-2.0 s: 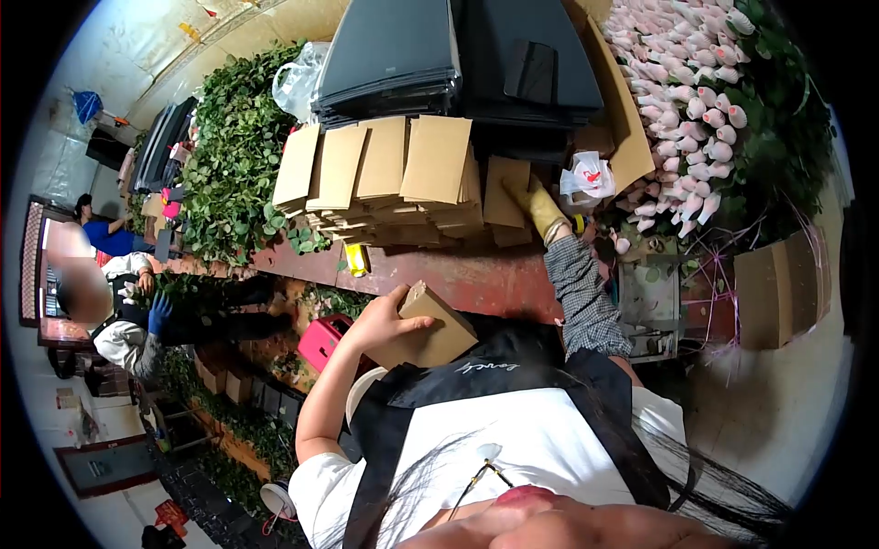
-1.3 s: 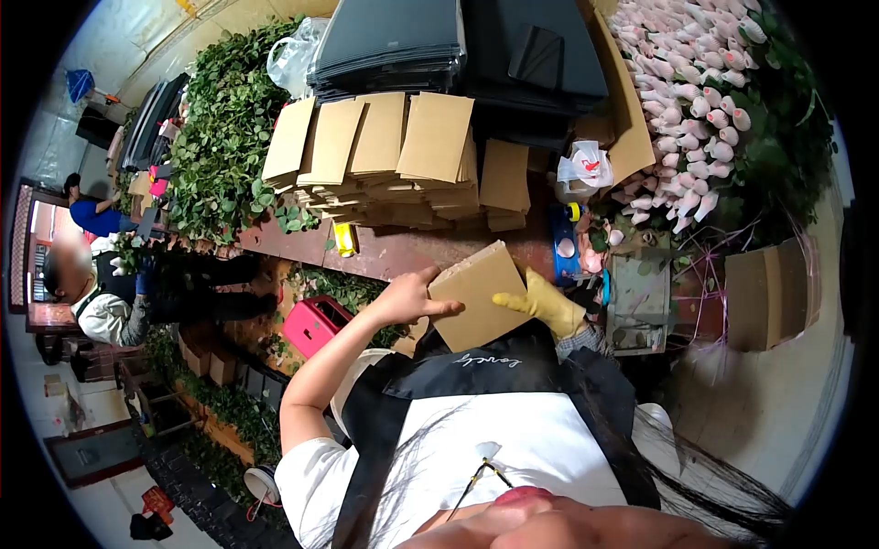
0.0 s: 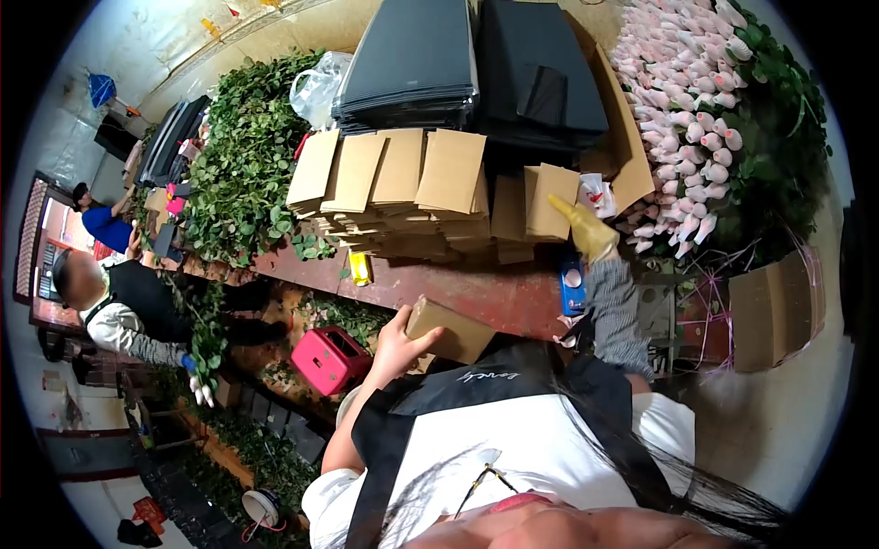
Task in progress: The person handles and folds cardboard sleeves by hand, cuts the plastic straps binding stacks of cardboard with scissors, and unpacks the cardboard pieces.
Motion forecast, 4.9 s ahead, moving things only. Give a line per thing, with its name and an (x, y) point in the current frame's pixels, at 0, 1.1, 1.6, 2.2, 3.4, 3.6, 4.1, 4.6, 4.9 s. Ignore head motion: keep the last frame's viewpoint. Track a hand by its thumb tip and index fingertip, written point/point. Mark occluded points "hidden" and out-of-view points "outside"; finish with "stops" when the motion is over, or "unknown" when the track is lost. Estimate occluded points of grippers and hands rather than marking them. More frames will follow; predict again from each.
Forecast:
small stack of brown cardboard sleeves: (450, 334) (555, 216) (501, 191) stops
small stack of brown cardboard sleeves: (551, 202) (508, 195) hidden hidden hidden hidden hidden hidden hidden
stack of pre-cut cardboard sheets: (753, 318) (753, 318) (753, 318) (753, 318) (753, 318) (757, 313) (770, 319) (772, 314) (786, 306)
left hand: (438, 329)/(421, 314) (458, 271)/(464, 266) (450, 308)/(455, 309) (463, 295)/(469, 296) (748, 384)/(746, 385) (760, 333)/(761, 322) (784, 301)/(798, 287) (787, 300)/(794, 282) (799, 296)/(806, 280)
right hand: (562, 219)/(550, 194) (557, 218)/(552, 204) (527, 177)/(539, 169) (537, 139)/(534, 139) (763, 356)/(787, 343) (762, 352)/(784, 333) (790, 346)/(801, 331) (797, 338)/(808, 329) (803, 333)/(812, 324)

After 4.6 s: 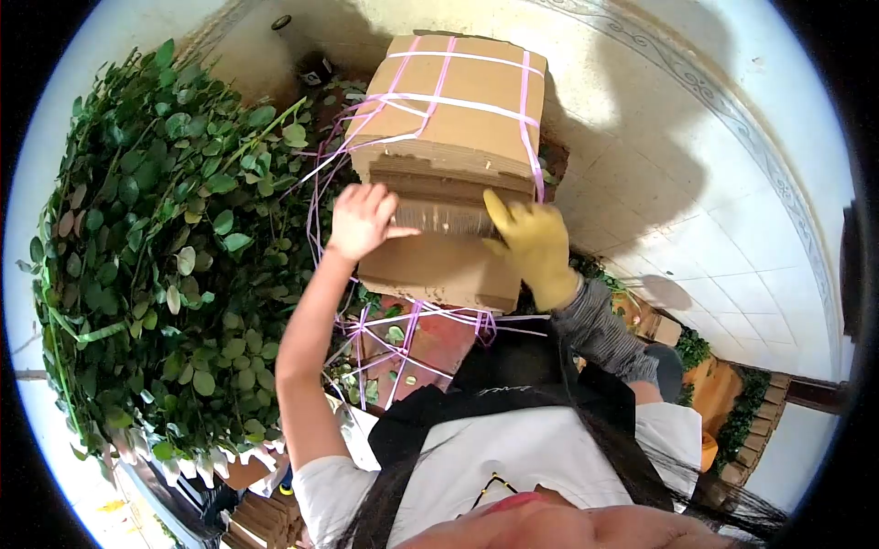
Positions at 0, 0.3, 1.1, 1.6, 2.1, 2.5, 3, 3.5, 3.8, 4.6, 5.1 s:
stack of pre-cut cardboard sheets: (442, 240) (448, 188) (453, 256) (441, 244) (450, 369) (467, 466) outside outside outside outside outside
left hand: (415, 230)/(387, 205) (421, 192)/(400, 152) (418, 273)/(390, 255) (421, 240)/(392, 215) (425, 408)/(398, 377) (452, 498)/(421, 471) outside outside outside outside outside
right hand: (497, 236)/(494, 196) (499, 203)/(496, 162) (499, 251)/(485, 211) (489, 235)/(470, 186) (489, 352)/(443, 324) (460, 477)/(417, 467) outside outside outside/(336, 545) (240, 525)/(224, 525) outside

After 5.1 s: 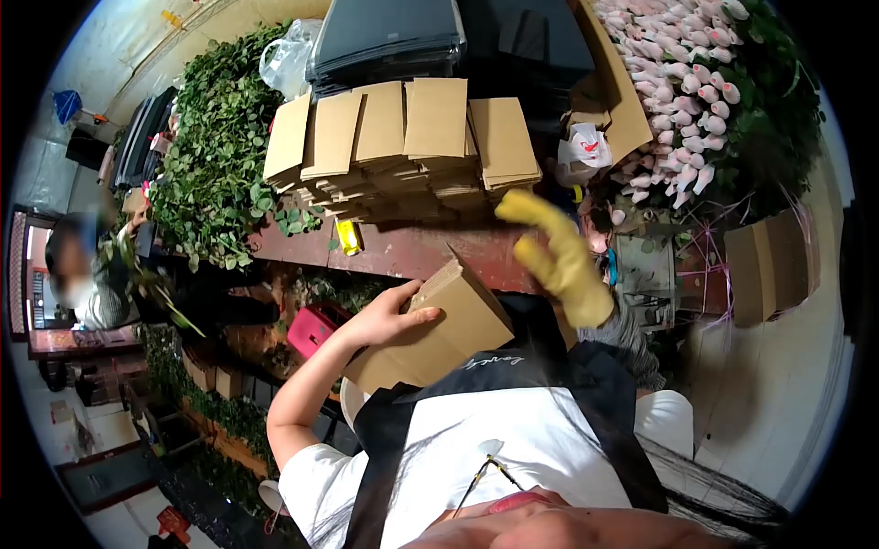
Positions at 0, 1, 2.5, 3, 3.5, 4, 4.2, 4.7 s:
stack of pre-cut cardboard sheets: (439, 329) (449, 336) (419, 356) (422, 355) (408, 333) (380, 290) (386, 294) (396, 258)
left hand: (440, 313)/(436, 298) (459, 330)/(449, 297) (440, 330)/(428, 274) (439, 327)/(428, 280) (412, 312)/(395, 278) (367, 292)/(355, 286) (367, 297)/(370, 285) (377, 246)/(363, 230)
right hand: (529, 224)/(525, 186) (484, 310)/(477, 266) (534, 120)/(546, 100) (491, 193)/(487, 183) (422, 332)/(414, 301) (388, 288)/(402, 263) (391, 287)/(404, 271) (403, 261)/(432, 244)

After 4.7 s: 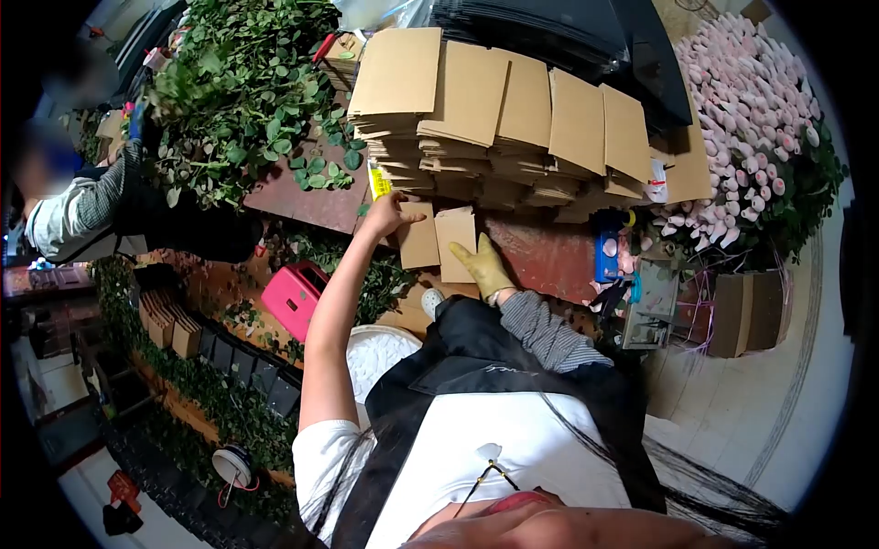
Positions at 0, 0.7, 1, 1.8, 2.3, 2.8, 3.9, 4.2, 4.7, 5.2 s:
stack of pre-cut cardboard sheets: (439, 240) (431, 227) (426, 227) (452, 238) (452, 238) hidden hidden hidden hidden hidden
stack of pre-cut cardboard sheets: (728, 313) (728, 313) (728, 313) (728, 313) (728, 313) (735, 310) (736, 313) (740, 315) (727, 316) (723, 334)
left hand: (423, 223)/(403, 200) (419, 234)/(387, 216) (416, 231)/(385, 210) (701, 374)/(702, 366) (727, 306)/(747, 305) (732, 299)/(741, 304) (739, 311)/(748, 310) (746, 300)/(752, 290) (745, 288)/(735, 274) (743, 306)/(750, 289)
right hand: (452, 246)/(476, 231) (445, 229)/(472, 216) (445, 224)/(468, 214) (700, 401)/(710, 398) (728, 333)/(747, 327) (737, 334)/(753, 324) (739, 340)/(753, 332) (747, 345)/(755, 341) (744, 354)/(736, 354) (743, 351)/(751, 360)

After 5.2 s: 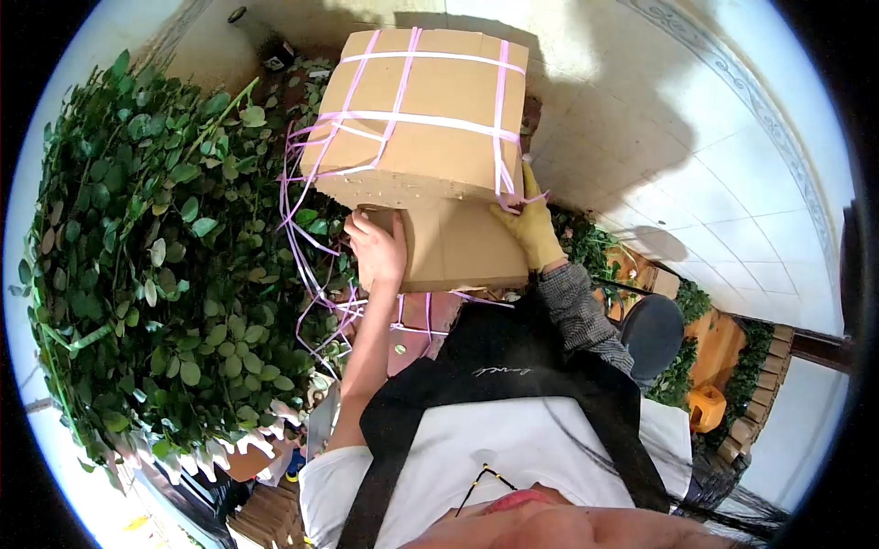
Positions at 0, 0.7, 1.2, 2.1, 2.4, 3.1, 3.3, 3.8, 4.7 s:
stack of pre-cut cardboard sheets: (453, 247) (443, 245) (439, 244) (428, 236) (428, 238) (429, 240) (425, 241) (430, 239) (433, 214)
left hand: (393, 217)/(355, 210) (383, 202)/(343, 203) (378, 209)/(346, 203) (408, 282)/(424, 252) (407, 266)/(429, 242) (404, 266)/(428, 236) (401, 266)/(424, 232) (407, 262)/(409, 228) (405, 210)/(408, 188)
right hand: (494, 208)/(526, 162) (509, 186)/(528, 174) (510, 216)/(534, 190) (483, 282)/(461, 234) (473, 281)/(455, 237) (469, 271)/(444, 231) (455, 256)/(436, 222) (463, 242)/(450, 221) (462, 223)/(445, 183)

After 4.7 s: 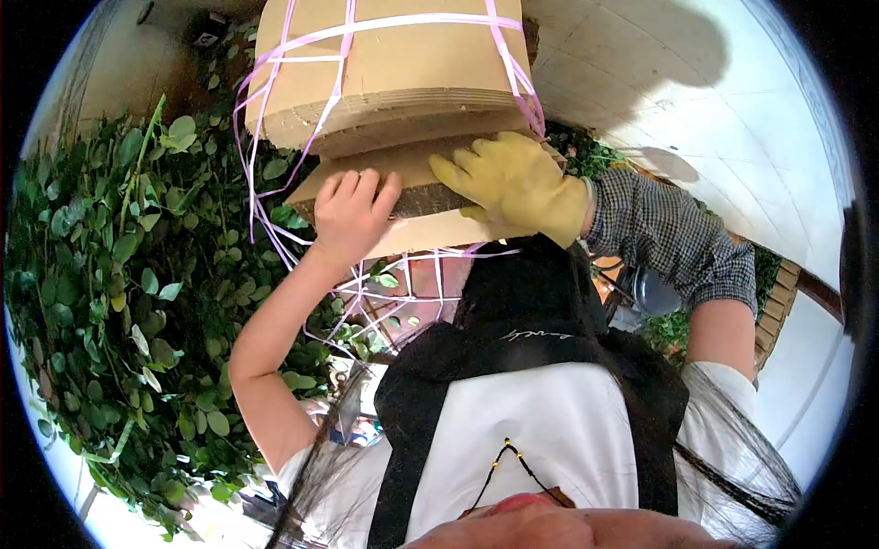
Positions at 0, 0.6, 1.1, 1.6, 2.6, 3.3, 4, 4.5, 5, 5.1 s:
stack of pre-cut cardboard sheets: (429, 195) (423, 184) (420, 194) (422, 184) (417, 188) (407, 160) (392, 157) (373, 187) (383, 180) (382, 182)
left hand: (394, 203)/(393, 177) (390, 183)/(375, 138) (387, 220)/(393, 198) (376, 206)/(373, 166) (378, 216)/(382, 195) (371, 173)/(355, 125) (351, 163)/(342, 110) (332, 187)/(332, 164) (357, 202)/(358, 199) (354, 204)/(356, 196)
right hand: (468, 209)/(441, 164) (451, 184)/(422, 131) (488, 212)/(472, 186) (490, 172)/(459, 139) (472, 210)/(458, 181) (454, 165)/(432, 104) (433, 162)/(415, 99) (427, 199)/(403, 150) (435, 206)/(422, 192) (435, 208)/(420, 190)

